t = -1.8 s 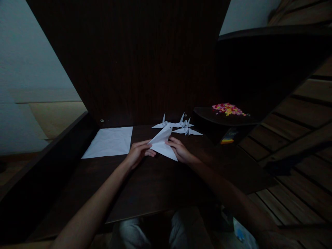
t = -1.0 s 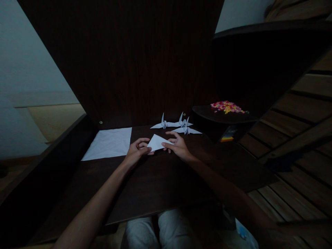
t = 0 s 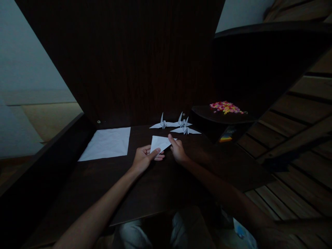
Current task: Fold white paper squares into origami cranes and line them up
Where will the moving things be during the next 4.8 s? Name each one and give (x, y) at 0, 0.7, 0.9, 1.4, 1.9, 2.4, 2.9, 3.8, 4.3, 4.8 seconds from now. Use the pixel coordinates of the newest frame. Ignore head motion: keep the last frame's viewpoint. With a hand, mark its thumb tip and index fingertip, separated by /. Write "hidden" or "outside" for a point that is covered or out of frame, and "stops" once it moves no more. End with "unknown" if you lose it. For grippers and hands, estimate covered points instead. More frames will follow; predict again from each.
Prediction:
folded white origami paper: (160, 143) (159, 144) (159, 145) (157, 142) (156, 141) (153, 139) (154, 144) (155, 147) stops
left hand: (162, 150)/(161, 149) (162, 152)/(159, 142) (159, 152)/(160, 142) (154, 152)/(154, 147) (147, 149)/(152, 138) (153, 150)/(153, 141) (154, 148)/(152, 137) (155, 148)/(155, 141) stops
right hand: (169, 135)/(167, 146) (171, 133)/(159, 137) (170, 132)/(158, 139) (162, 146)/(161, 139) (161, 147)/(161, 144) (161, 145)/(160, 142) (160, 145)/(158, 138) (159, 146)/(159, 144) (159, 146)/(161, 145) (161, 145)/(159, 142)

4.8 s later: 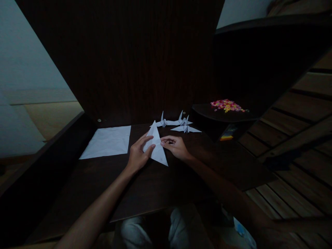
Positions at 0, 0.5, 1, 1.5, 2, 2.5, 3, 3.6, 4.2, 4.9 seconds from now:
folded white origami paper: (155, 145) (157, 148) (156, 147) (155, 145) (153, 142) (154, 140) (155, 139) (156, 139) (148, 133) (160, 136)
left hand: (154, 145)/(154, 137) (156, 148)/(156, 140) (155, 146)/(153, 137) (153, 145)/(151, 135) (150, 142)/(148, 135) (151, 144)/(150, 136) (151, 147)/(150, 134) (151, 142)/(150, 133) (141, 133)/(145, 136) (162, 149)/(151, 134)
right hand: (161, 144)/(160, 140) (161, 142)/(162, 141) (160, 144)/(161, 139) (160, 144)/(160, 145) (160, 146)/(160, 145) (161, 145)/(160, 140) (162, 143)/(161, 140) (161, 141)/(164, 143) (160, 145)/(161, 148) (160, 148)/(161, 151)

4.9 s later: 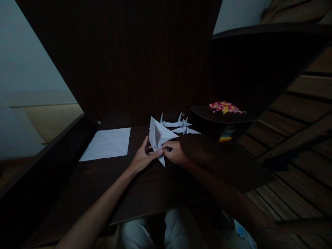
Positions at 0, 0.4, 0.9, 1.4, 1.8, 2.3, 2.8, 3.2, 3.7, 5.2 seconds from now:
folded white origami paper: (160, 138) (152, 133) (145, 132) (151, 135) (153, 137) (155, 138) (155, 145) (154, 143) (155, 147) (151, 152)
left hand: (161, 151)/(150, 135) (152, 145)/(150, 142) (141, 144)/(140, 143) (143, 144)/(141, 138) (145, 145)/(143, 142) (148, 147)/(145, 144) (149, 151)/(148, 152) (148, 149)/(146, 142) (147, 152)/(149, 151) (145, 152)/(148, 135)
right hand: (159, 150)/(161, 152) (158, 148)/(156, 147) (163, 141)/(162, 144) (163, 141)/(163, 139) (164, 143)/(165, 142) (163, 144)/(165, 136) (161, 150)/(159, 146) (163, 146)/(163, 141) (161, 150)/(160, 148) (157, 159)/(153, 151)

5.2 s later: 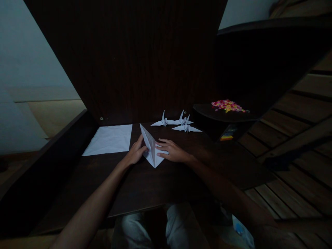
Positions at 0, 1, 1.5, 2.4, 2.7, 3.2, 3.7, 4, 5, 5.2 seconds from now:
folded white origami paper: (153, 149) (153, 150) (159, 155) (158, 150) (159, 150) (160, 148) (159, 149) stops
left hand: (146, 148)/(149, 132) (149, 150)/(152, 136) (153, 166)/(159, 149) (154, 153)/(153, 143) (153, 155)/(161, 149) (157, 154)/(160, 152) (159, 156)/(157, 154) (159, 157)/(159, 152) (149, 150)/(155, 143) (147, 148)/(154, 143)
right hand: (158, 156)/(154, 148) (158, 156)/(155, 145) (169, 142)/(159, 140) (161, 148)/(163, 141) (163, 146)/(164, 141) (169, 141)/(163, 142) (163, 144)/(162, 144) (162, 145)/(161, 142) (158, 153)/(155, 145) (159, 152)/(155, 146)

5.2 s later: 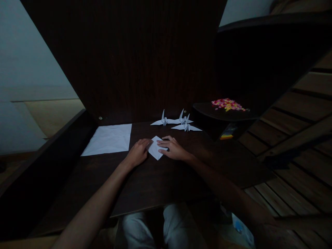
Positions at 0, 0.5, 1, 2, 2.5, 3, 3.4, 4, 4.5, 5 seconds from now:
left hand: (147, 148)/(154, 142) (147, 147)/(154, 143) (148, 145)/(153, 140) (147, 146)/(153, 141) (150, 149)/(152, 138) (151, 148)/(152, 148) (154, 151)/(154, 146) (154, 153)/(158, 147) (159, 157)/(160, 147) (157, 151)/(160, 148)
right hand: (159, 152)/(155, 145) (160, 151)/(153, 148) (160, 152)/(152, 150) (159, 156)/(151, 152) (158, 156)/(152, 144) (158, 158)/(152, 150) (157, 158)/(153, 146) (164, 147)/(159, 141) (163, 144)/(159, 141) (161, 146)/(157, 140)

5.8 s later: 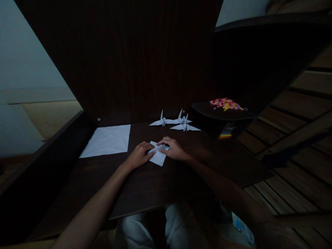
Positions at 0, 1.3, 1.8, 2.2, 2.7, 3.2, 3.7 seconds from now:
folded white origami paper: (158, 154) (157, 147) (156, 146) (156, 148) (158, 147) stops
left hand: (155, 153)/(157, 150) (156, 147)/(155, 142) (155, 145)/(154, 143) (156, 147)/(156, 144) (155, 144)/(159, 142) (150, 138)/(158, 142) (151, 145)/(159, 141)
right hand: (159, 150)/(156, 146) (160, 142)/(161, 135) (160, 141)/(163, 141) (159, 144)/(159, 139) (161, 142)/(160, 136) (161, 142)/(162, 136) (161, 143)/(161, 139)

